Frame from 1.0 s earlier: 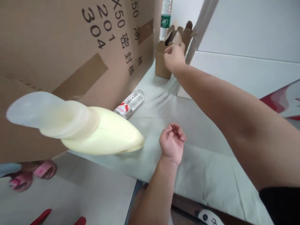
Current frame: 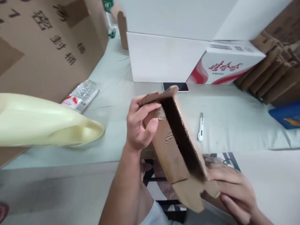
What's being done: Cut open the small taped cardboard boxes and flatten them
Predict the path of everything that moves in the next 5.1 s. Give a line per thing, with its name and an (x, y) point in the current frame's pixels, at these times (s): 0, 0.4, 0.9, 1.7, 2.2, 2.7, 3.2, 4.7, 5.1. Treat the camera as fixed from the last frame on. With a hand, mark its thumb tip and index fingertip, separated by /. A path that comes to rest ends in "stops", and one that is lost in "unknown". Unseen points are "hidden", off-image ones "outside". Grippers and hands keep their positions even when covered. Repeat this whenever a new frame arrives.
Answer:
small brown cardboard box: (177, 149) (278, 110) (243, 98) (229, 100) outside (227, 116) (225, 117) (286, 146) (277, 142)
white utility knife: (201, 127) (201, 127) (201, 127) (201, 127) (202, 127) (204, 126) (232, 110) outside (299, 169)
left hand: (156, 116)/(155, 106) (155, 107)/(161, 102) (150, 108)/(145, 101) unknown
right hand: (219, 192)/(205, 190) (219, 147)/(212, 146) (203, 129)/(202, 117) (205, 120)/(186, 116) (216, 124)/(203, 122) (203, 127)/(205, 117) (223, 122)/(224, 111) (280, 164)/(275, 164) (266, 158)/(267, 158)

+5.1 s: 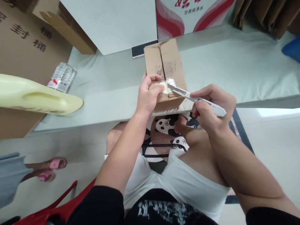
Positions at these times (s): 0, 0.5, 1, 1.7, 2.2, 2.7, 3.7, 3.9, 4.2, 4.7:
small brown cardboard box: (165, 74) (165, 74) (167, 73) (141, 84) (151, 74) (152, 77) (154, 100) (146, 100) (144, 107) (139, 78)
white utility knife: (197, 100) (197, 96) (201, 97) (178, 94) stops
left hand: (160, 88)/(160, 81) (160, 87)/(159, 81) (159, 86)/(156, 80) (120, 100)/(117, 97) (122, 96)/(131, 95) (138, 105)/(138, 99) unknown
right hand: (193, 101)/(189, 100) (195, 99)/(191, 99) (198, 98)/(193, 98) (183, 98)/(175, 89) (164, 101)/(162, 88) (164, 100)/(165, 89) (185, 90)/(173, 87) (186, 91)/(173, 94) (180, 99)/(169, 101) (176, 103)/(169, 93)

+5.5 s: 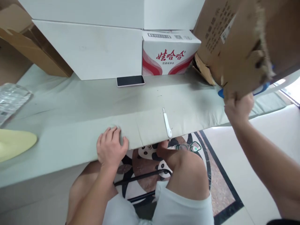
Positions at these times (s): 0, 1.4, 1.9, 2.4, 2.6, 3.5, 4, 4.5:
small brown cardboard box: (244, 53) (227, 45) (204, 52) (206, 60) stops
small brown cardboard box: (35, 49) (35, 49) (35, 49) (35, 49) (35, 49) (26, 55) (33, 88) (125, 121)
stack of flattened cardboard boxes: (205, 70) (209, 52) (198, 53) stops
left hand: (123, 136)/(120, 129) (121, 137)/(120, 129) (121, 140)/(120, 130) (121, 137)/(120, 131) (121, 136)/(120, 131) (98, 128)/(94, 137) (14, 137)/(22, 137) (67, 113)/(85, 110)
right hand: (231, 95)/(231, 93) (222, 62)/(226, 58) (198, 69)/(201, 66) (179, 99)/(179, 94) (178, 121)/(173, 112) (30, 66)/(30, 61) (66, 98)/(64, 102) (155, 134)/(156, 134)

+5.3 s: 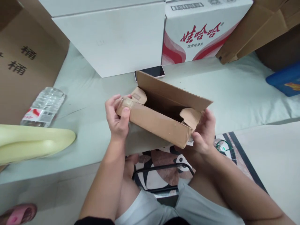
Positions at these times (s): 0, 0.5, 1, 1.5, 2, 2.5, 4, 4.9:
small brown cardboard box: (162, 111) (152, 123) (139, 85) (157, 103) (158, 103) (160, 103) (163, 105) (156, 102)
white utility knife: (192, 121) (192, 121) (192, 121) (192, 121) (192, 120) (252, 126) (216, 142) (201, 118)
left hand: (126, 108)/(120, 97) (114, 113)/(124, 101) (115, 105)/(132, 104) (140, 119)/(138, 104) (149, 127)/(155, 112) (150, 128)/(156, 112) (152, 129)/(159, 113) (157, 137)/(143, 104)
right hand: (193, 132)/(202, 108) (183, 125)/(169, 117) (172, 135)/(160, 114) (179, 138)/(172, 123) (190, 124)/(193, 116) (228, 131)/(222, 115) (204, 133)/(203, 138) (195, 117)/(194, 108)

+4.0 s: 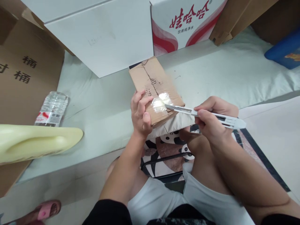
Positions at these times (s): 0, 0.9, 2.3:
small brown cardboard box: (156, 92) (148, 90) (162, 85)
white utility knife: (206, 116) (193, 99) (208, 124)
left hand: (147, 113)/(153, 100) (153, 120)/(136, 92) (168, 120)/(155, 90)
right hand: (195, 110)/(195, 116) (186, 98)/(187, 90) (188, 115)/(189, 117)

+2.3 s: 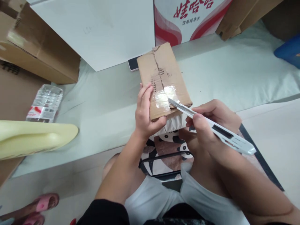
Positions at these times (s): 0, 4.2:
small brown cardboard box: (163, 81) (146, 99)
right hand: (190, 115)/(191, 118) (185, 97)/(190, 82)

